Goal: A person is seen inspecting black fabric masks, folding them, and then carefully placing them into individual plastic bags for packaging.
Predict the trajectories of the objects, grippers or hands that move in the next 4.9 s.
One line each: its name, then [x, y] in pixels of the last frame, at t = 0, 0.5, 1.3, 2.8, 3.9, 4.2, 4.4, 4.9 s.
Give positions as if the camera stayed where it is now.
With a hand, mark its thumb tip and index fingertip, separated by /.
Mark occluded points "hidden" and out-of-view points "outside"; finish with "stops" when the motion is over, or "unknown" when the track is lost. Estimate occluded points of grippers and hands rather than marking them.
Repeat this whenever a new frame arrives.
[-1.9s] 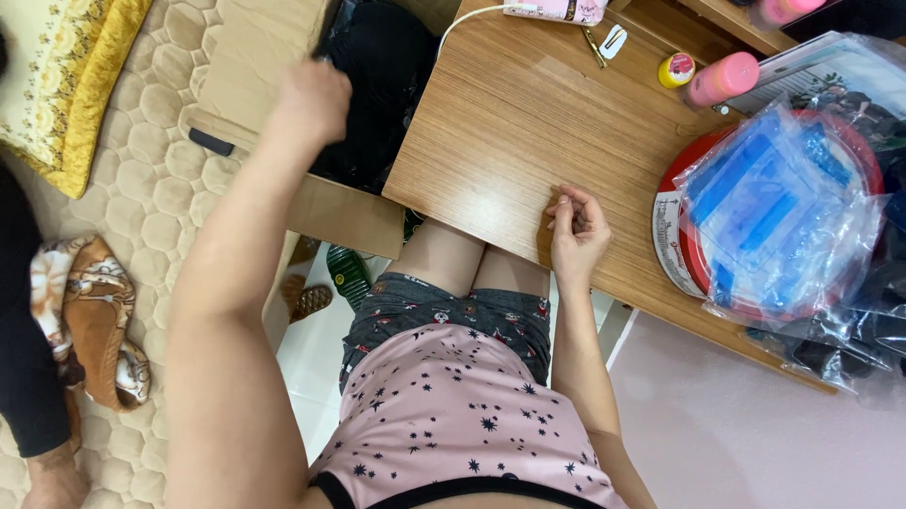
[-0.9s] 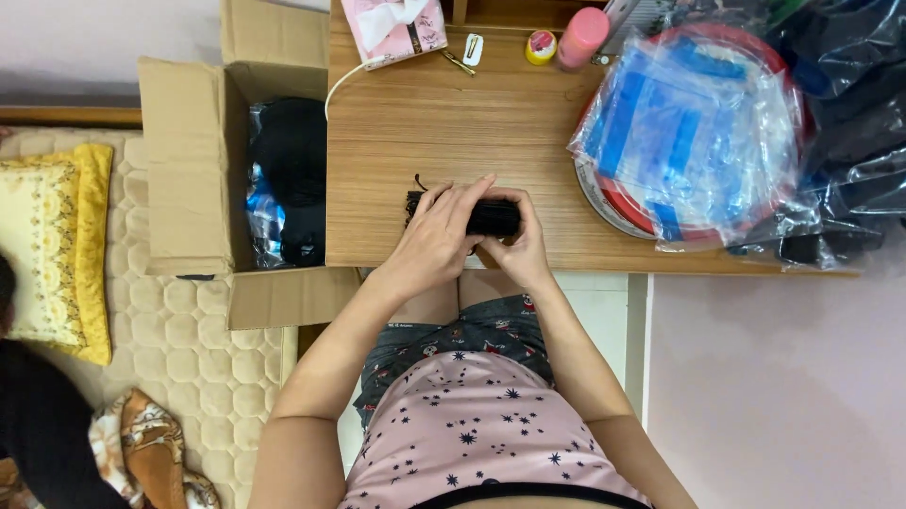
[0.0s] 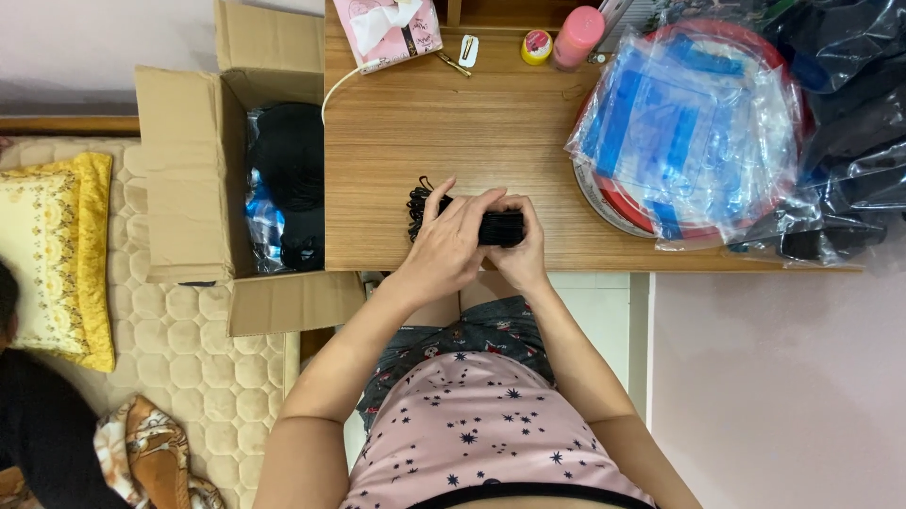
stack of black fabric masks: [488, 226] [489, 223] [527, 181] [449, 200] stops
left hand: [480, 247]/[500, 190] [494, 238]/[497, 194] [445, 242]/[458, 198] [448, 205]/[444, 201] [459, 226]/[451, 206] stops
right hand: [475, 243]/[494, 215] [475, 238]/[493, 209] [516, 183]/[557, 164] [484, 207]/[478, 207] [491, 193]/[495, 170] [484, 192]/[489, 168] [487, 192]/[494, 162] [486, 185]/[489, 160]

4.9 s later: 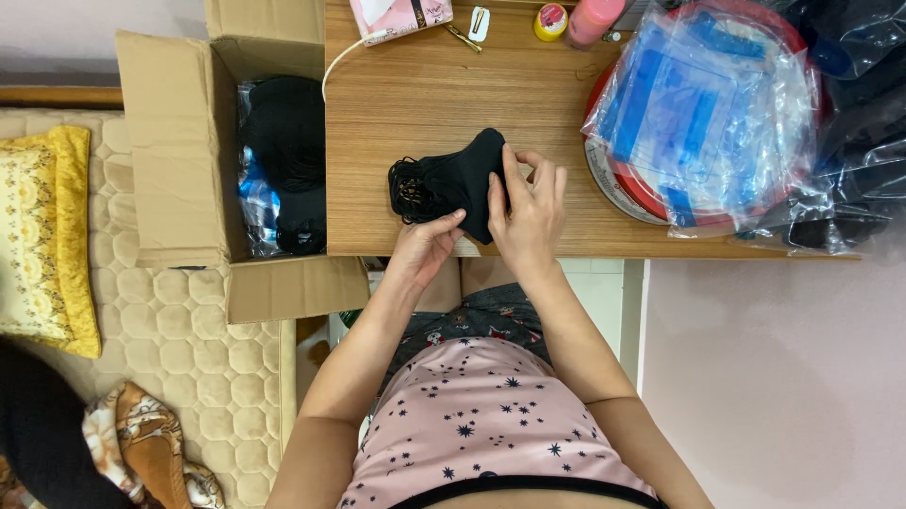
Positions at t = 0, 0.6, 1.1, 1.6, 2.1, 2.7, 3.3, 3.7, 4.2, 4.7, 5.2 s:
stack of black fabric masks: [454, 184] [451, 187] [431, 189] [374, 170] [427, 178] [429, 179] [428, 179] [420, 184] [417, 185] [411, 182] [391, 172]
black fabric mask: hidden [467, 182] [494, 183] [508, 172] [512, 174] [514, 163] [514, 163] [514, 163] [514, 163] hidden hidden
black fabric mask: hidden hidden hidden hidden hidden hidden hidden [435, 177] [434, 179] [509, 165] [507, 173]
left hand: [465, 214]/[454, 197] [462, 214]/[456, 194] [455, 215]/[447, 193] [384, 201]/[375, 185] [434, 206]/[418, 182] [437, 212]/[421, 190] [439, 212]/[420, 187] [439, 211]/[420, 189] [436, 213]/[423, 191] [425, 208]/[415, 186] [396, 202]/[385, 184]
right hand: [495, 173]/[499, 147] [484, 183]/[495, 181] [530, 189]/[538, 179] [533, 159]/[534, 165] [528, 165]/[551, 150] [459, 191]/[475, 150] [458, 193]/[473, 153] [453, 195]/[457, 162] [452, 191]/[450, 187] [538, 181]/[540, 179] [531, 184]/[537, 177]

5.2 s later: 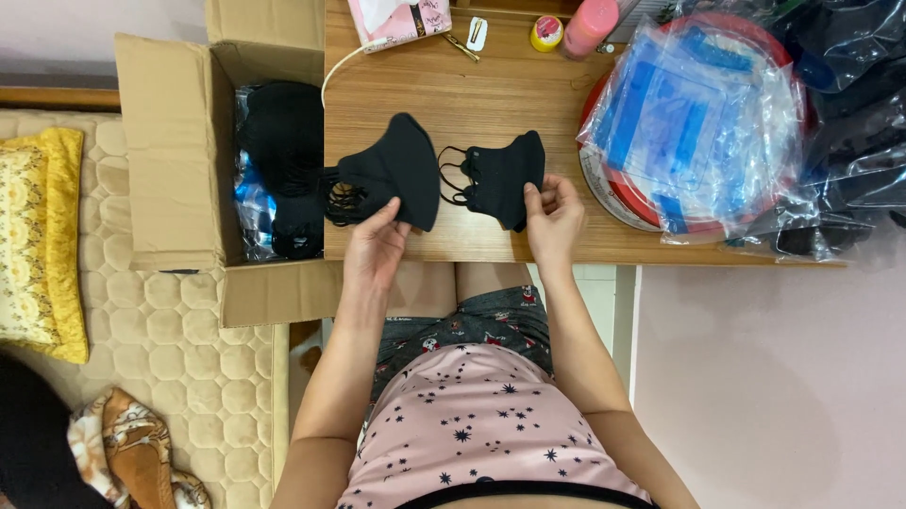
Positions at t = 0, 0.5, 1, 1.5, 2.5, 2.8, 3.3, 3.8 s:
stack of black fabric masks: [391, 175] [424, 182] [430, 187] [416, 185] [407, 186] [388, 177] [414, 185] [431, 187]
black fabric mask: hidden hidden hidden [428, 180] [517, 177] [504, 173] [508, 180] [512, 177]
left hand: [396, 205]/[385, 187] [429, 210]/[413, 186] [437, 213]/[421, 191] [435, 216]/[419, 194] [418, 217]/[405, 196] [395, 202]/[381, 181] [421, 212]/[407, 190] [436, 214]/[423, 192]
right hand: [530, 187]/[536, 180] [528, 190]/[550, 168] [473, 196]/[485, 160] [446, 212]/[442, 190] [549, 187]/[547, 182] [536, 183]/[539, 182] [533, 192]/[546, 177] [526, 190]/[532, 174]

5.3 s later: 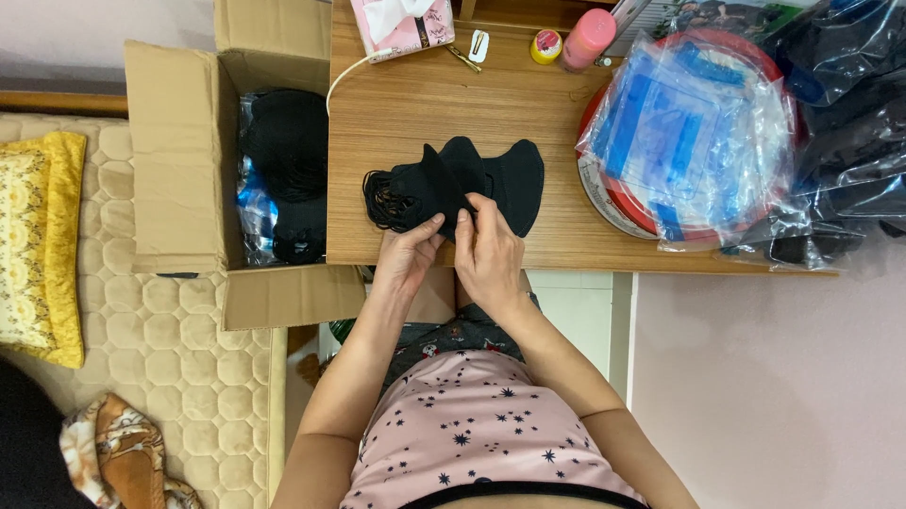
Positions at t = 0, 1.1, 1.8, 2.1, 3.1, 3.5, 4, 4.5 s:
stack of black fabric masks: [416, 192] [385, 178] [413, 185] [419, 186] [421, 189] [408, 192] stops
black fabric mask: [442, 185] [508, 174] [508, 184] [508, 184] [513, 180] [513, 180] [513, 180] hidden
black fabric mask: hidden hidden hidden hidden hidden [423, 186] [431, 187] [503, 174]
left hand: [442, 221]/[424, 197] [393, 207]/[382, 189] [424, 213]/[413, 194] [428, 215]/[415, 196] [430, 225]/[417, 208] stops
right hand: [465, 212]/[462, 200] [538, 194]/[541, 192] [530, 203]/[541, 184] [529, 203]/[536, 186] [458, 207]/[461, 170] [441, 216]/[439, 199] [457, 208]/[451, 195] [525, 201]/[528, 198]

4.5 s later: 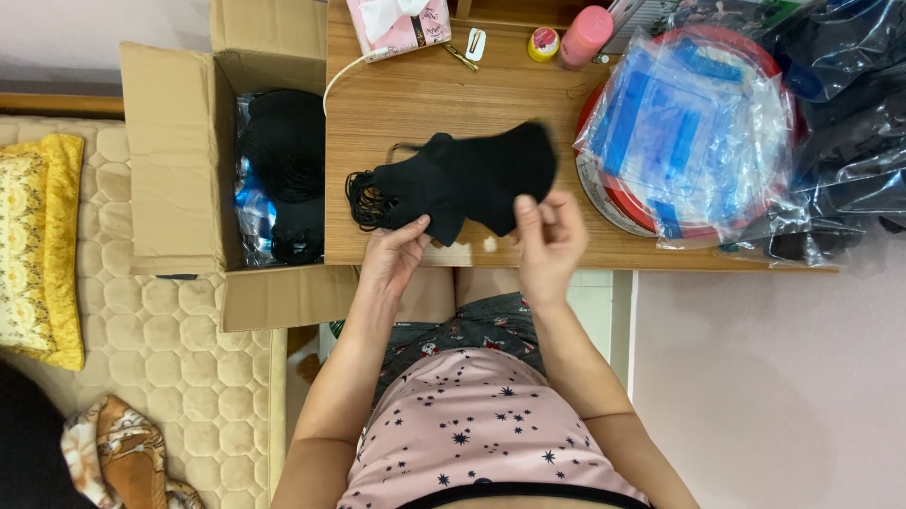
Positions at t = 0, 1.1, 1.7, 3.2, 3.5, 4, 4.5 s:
black fabric mask: hidden hidden hidden [437, 185] [444, 189] [525, 168] [506, 184]
left hand: [428, 222]/[419, 202] [420, 217]/[408, 203] [426, 221]/[417, 204] [433, 226]/[419, 204] [432, 224]/[420, 201] [421, 214]/[409, 198] [417, 213]/[400, 211]
right hand: [523, 201]/[527, 197] [529, 199]/[550, 180] [529, 198]/[538, 184] [456, 215]/[455, 200] [476, 210]/[471, 198] [553, 189]/[553, 184] [533, 197]/[541, 185]

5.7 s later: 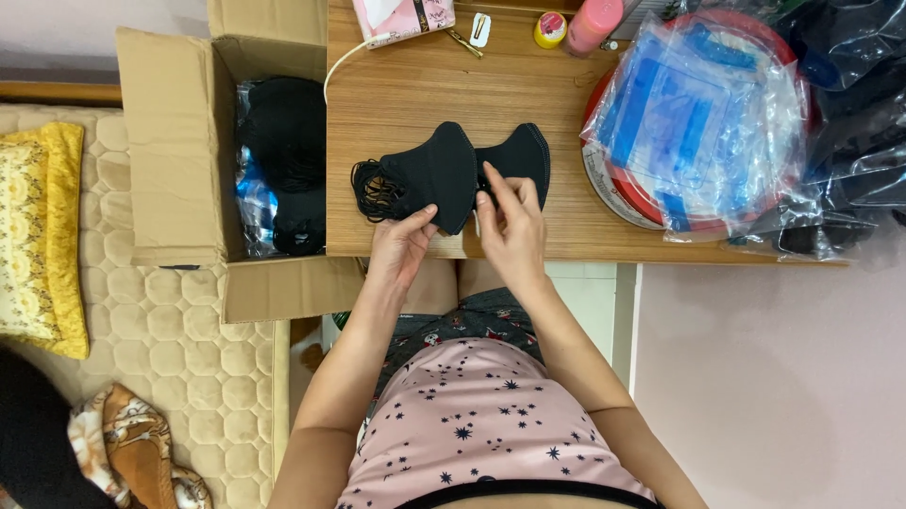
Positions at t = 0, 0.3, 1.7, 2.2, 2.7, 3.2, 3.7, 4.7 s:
stack of black fabric masks: [425, 178] [427, 180] [410, 187] [401, 171] [403, 169] [413, 172] [416, 176] [408, 182]
black fabric mask: hidden hidden [456, 181] [520, 155] [510, 168] stops
left hand: [435, 213]/[423, 197] [433, 217]/[422, 201] [433, 218]/[419, 193] [420, 201]/[401, 199] [417, 196]/[395, 197] [424, 208]/[414, 194] [429, 211]/[418, 189] [432, 213]/[417, 196]
right hand: [486, 195]/[486, 166] [467, 200]/[479, 158] [500, 195]/[489, 178] [555, 172]/[554, 171] [542, 181]/[542, 173] [537, 184]/[543, 171] [510, 188]/[510, 169] [444, 205]/[444, 188]

